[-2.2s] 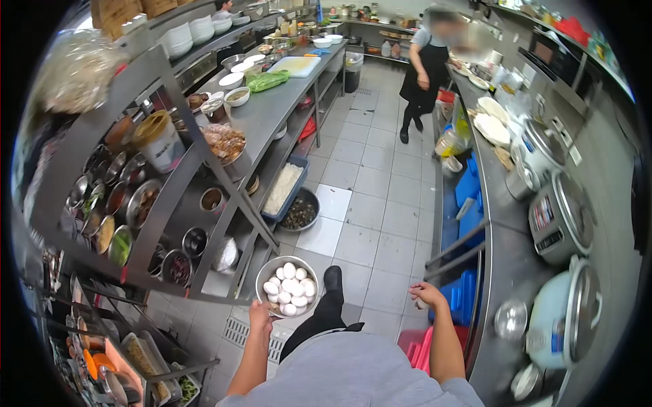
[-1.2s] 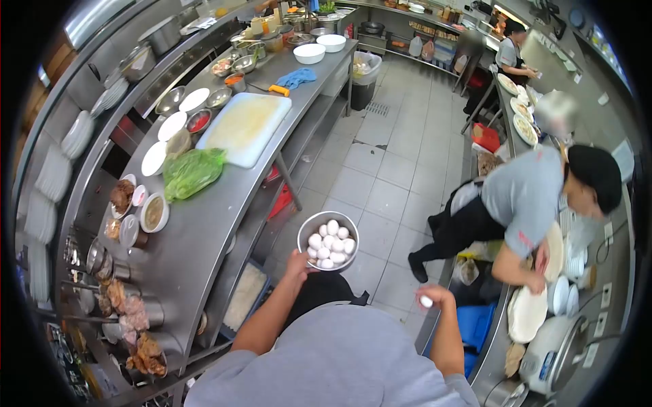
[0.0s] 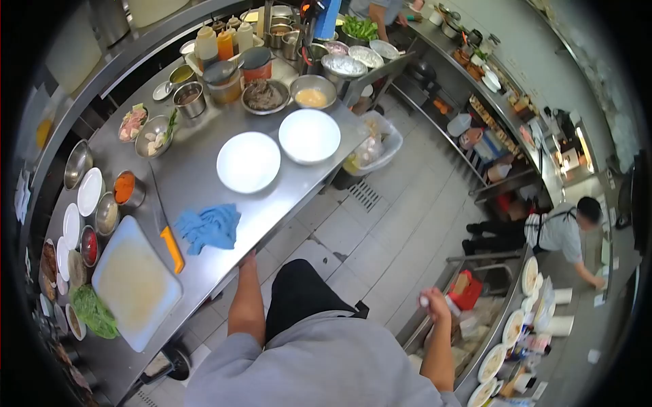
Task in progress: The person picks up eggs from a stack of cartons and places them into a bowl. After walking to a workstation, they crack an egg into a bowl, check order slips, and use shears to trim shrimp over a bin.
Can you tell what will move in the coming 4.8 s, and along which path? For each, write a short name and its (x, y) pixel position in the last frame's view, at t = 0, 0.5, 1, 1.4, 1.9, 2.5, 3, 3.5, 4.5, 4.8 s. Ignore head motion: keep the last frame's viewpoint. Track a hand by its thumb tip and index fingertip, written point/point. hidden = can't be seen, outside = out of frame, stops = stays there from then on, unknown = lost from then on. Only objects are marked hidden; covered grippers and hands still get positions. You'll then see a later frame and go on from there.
single white egg: (424, 301) (386, 109) (366, 74) (374, 91) (397, 121) (400, 131) (412, 114) (412, 90) hidden hidden
white bowl: (309, 136) (309, 136) (341, 135) (362, 120) (399, 128) (402, 140) (398, 136) (396, 147) (427, 164) (458, 156)
left hand: (236, 245)/(238, 244) (312, 161)/(290, 164) (338, 149)/(320, 139) (361, 131)/(346, 122) (391, 132)/(384, 119) (392, 142)/(388, 130) (391, 138)/(382, 126) (384, 151)/(374, 136) (252, 179)/(240, 197) (258, 189)/(247, 187)
right hand: (424, 290)/(423, 290) (381, 107)/(382, 102) (360, 76)/(363, 65) (370, 95)/(367, 85) (395, 126)/(395, 115) (398, 136)/(399, 127) (408, 114)/(412, 107) (408, 90)/(415, 84) (445, 173)/(440, 170) (471, 166)/(467, 164)

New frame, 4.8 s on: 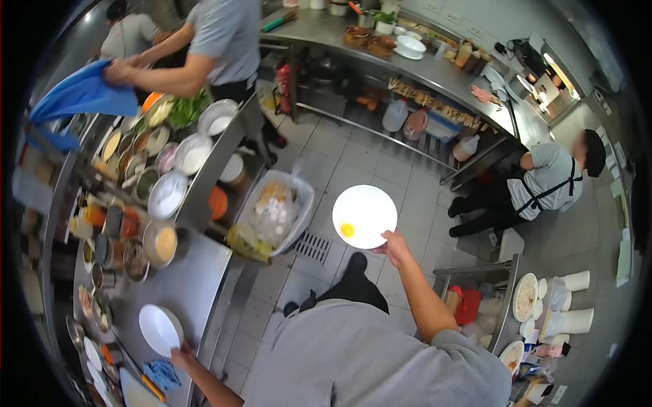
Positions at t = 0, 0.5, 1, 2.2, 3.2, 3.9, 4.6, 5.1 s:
white bowl: (365, 217) (437, 134) (450, 82) (433, 53) stops
white bowl: (161, 330) (292, 234) (396, 109) (450, 72) stops
left hand: (171, 345)/(167, 340) (284, 259)/(271, 242) (381, 113)/(377, 105) (423, 88)/(420, 90) (381, 218)/(377, 224) (401, 254)/(398, 257) (379, 339)/(379, 337) (346, 399)/(347, 395)
right hand: (383, 233)/(381, 224) (453, 145)/(450, 143) (459, 86)/(459, 90) (419, 56)/(415, 56) (410, 54)/(409, 56) (392, 183)/(384, 181) (292, 261)/(280, 267) (176, 374)/(159, 369)

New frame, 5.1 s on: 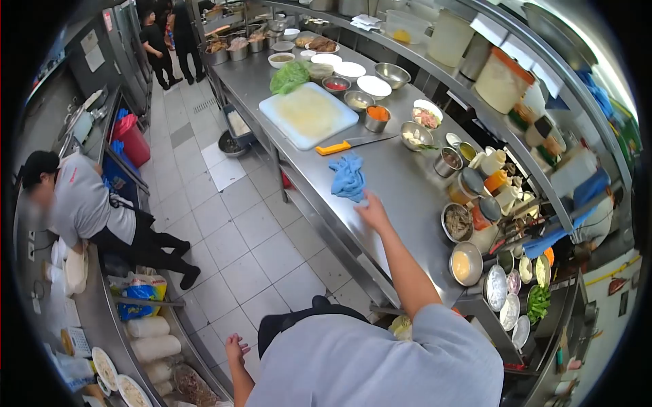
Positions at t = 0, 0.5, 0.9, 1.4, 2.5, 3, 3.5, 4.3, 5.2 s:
white order slip: (487, 27) (487, 27) (487, 27) (487, 27) (472, 23) (445, 9) (442, 1) stops
white order slip: (517, 48) (517, 48) (517, 48) (517, 48) (520, 51) (471, 26) (466, 13) (472, 28) (469, 23)
left hand: (235, 334)/(237, 335) (224, 269)/(224, 271) (231, 127)/(234, 128) (402, 73)/(413, 66) (463, 26)/(464, 29) (442, 14)/(441, 17) (443, 6)/(444, 10) (448, 9)/(449, 10) (454, 7)/(458, 17)
right hand: (354, 209)/(364, 189) (338, 180)/(349, 176) (351, 180)/(360, 176) (492, 210)/(499, 208) (520, 54)/(514, 58) (472, 32)/(470, 35) (468, 17)/(465, 20) (478, 26)/(478, 29) (474, 22)/(473, 26)

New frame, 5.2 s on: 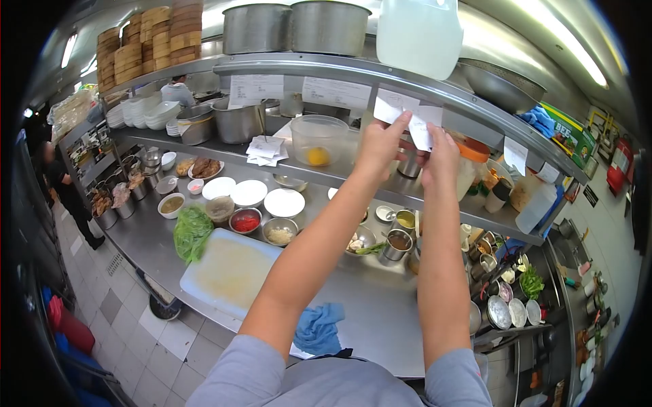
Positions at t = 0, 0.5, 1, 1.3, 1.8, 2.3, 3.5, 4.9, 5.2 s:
white order slip: (425, 126) (425, 120) (423, 118) (424, 119) (424, 118) (416, 114) (417, 114) hidden hidden
white order slip: (515, 155) (515, 155) (515, 155) (513, 154) (469, 140) (448, 127) (444, 124) hidden hidden
steel bowl of raw shrimp: (452, 294) (452, 294) (452, 294) (452, 294) (452, 294) (452, 294) (452, 294) (439, 295) (420, 313)
left hand: (407, 113)/(406, 119) (407, 105)/(412, 119) (407, 108)/(405, 114) (416, 106)/(411, 113) (421, 117)/(414, 124) (419, 116)/(415, 120) (428, 119)/(423, 123) (428, 301)/(422, 291) (401, 317)/(398, 307)
right hand: (432, 123)/(427, 127) (432, 112)/(428, 117) (486, 157)/(474, 164) (525, 159)/(516, 161) (474, 151)/(478, 153) (454, 132)/(459, 136) (448, 129)/(455, 134) (489, 288)/(499, 279) (489, 278)/(489, 275)

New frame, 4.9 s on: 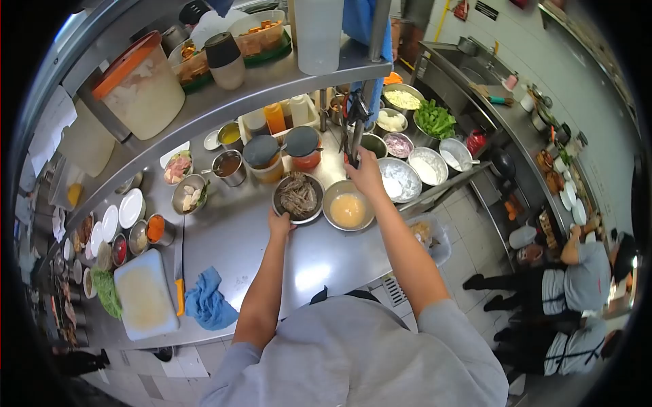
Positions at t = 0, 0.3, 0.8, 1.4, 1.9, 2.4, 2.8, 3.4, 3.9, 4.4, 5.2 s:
steel bowl of raw shrimp: (297, 197) (283, 232) (291, 254) (327, 257) stops
black and red kitchen shears: (354, 142) (340, 139) (315, 196) (411, 282) (425, 306) (448, 299) (459, 288) (413, 265) (388, 232) (436, 237) (480, 276)
single raw shrimp: hidden hidden hidden hidden hidden hidden (342, 243) (326, 239) (365, 227) (418, 249) (450, 241)
left hand: (289, 211)/(279, 203) (267, 249)/(260, 238) (272, 266)/(268, 252) (308, 267)/(296, 249) (298, 254)/(294, 244) (333, 238)/(331, 228) (335, 243)/(332, 237) (320, 249)/(321, 242) (356, 244)/(361, 233) (423, 262)/(425, 246) (451, 250)/(443, 237)
right hand: (348, 164)/(359, 145) (337, 153)/(340, 146) (341, 206)/(332, 193) (407, 304)/(414, 277) (410, 326)/(420, 302) (442, 316)/(444, 297) (454, 306)/(454, 290) (410, 282)/(410, 259) (377, 240)/(381, 213) (431, 257)/(437, 233) (484, 295)/(488, 281)

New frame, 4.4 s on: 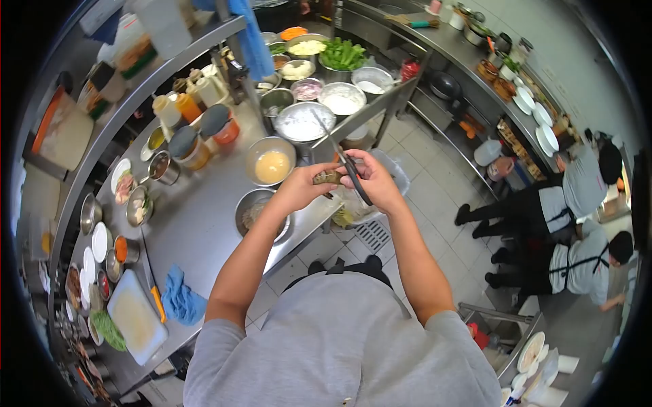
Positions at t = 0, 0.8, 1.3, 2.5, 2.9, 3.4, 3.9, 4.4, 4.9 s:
black and red kitchen shears: (342, 158) (427, 193) (426, 189) (417, 222) (412, 209) (399, 215) (416, 210) (405, 197) (402, 196)
single raw shrimp: (327, 177) (381, 164) (383, 165) (373, 223) (377, 184) (374, 190) (366, 188) (353, 188) (349, 188)
left hand: (336, 189)/(337, 172) (384, 172)/(372, 162) (385, 172)/(379, 165) (379, 209)/(377, 210) (380, 183)/(373, 181) (375, 190)/(371, 187) (365, 192)/(363, 184) (352, 190)/(352, 182) (348, 192)/(348, 184)
right hand: (343, 180)/(345, 154) (440, 213)/(441, 196) (436, 207)/(438, 193) (416, 235)/(421, 223) (414, 230)/(421, 205) (403, 234)/(408, 220) (426, 229)/(427, 206) (422, 214)/(417, 188) (422, 213)/(414, 189)

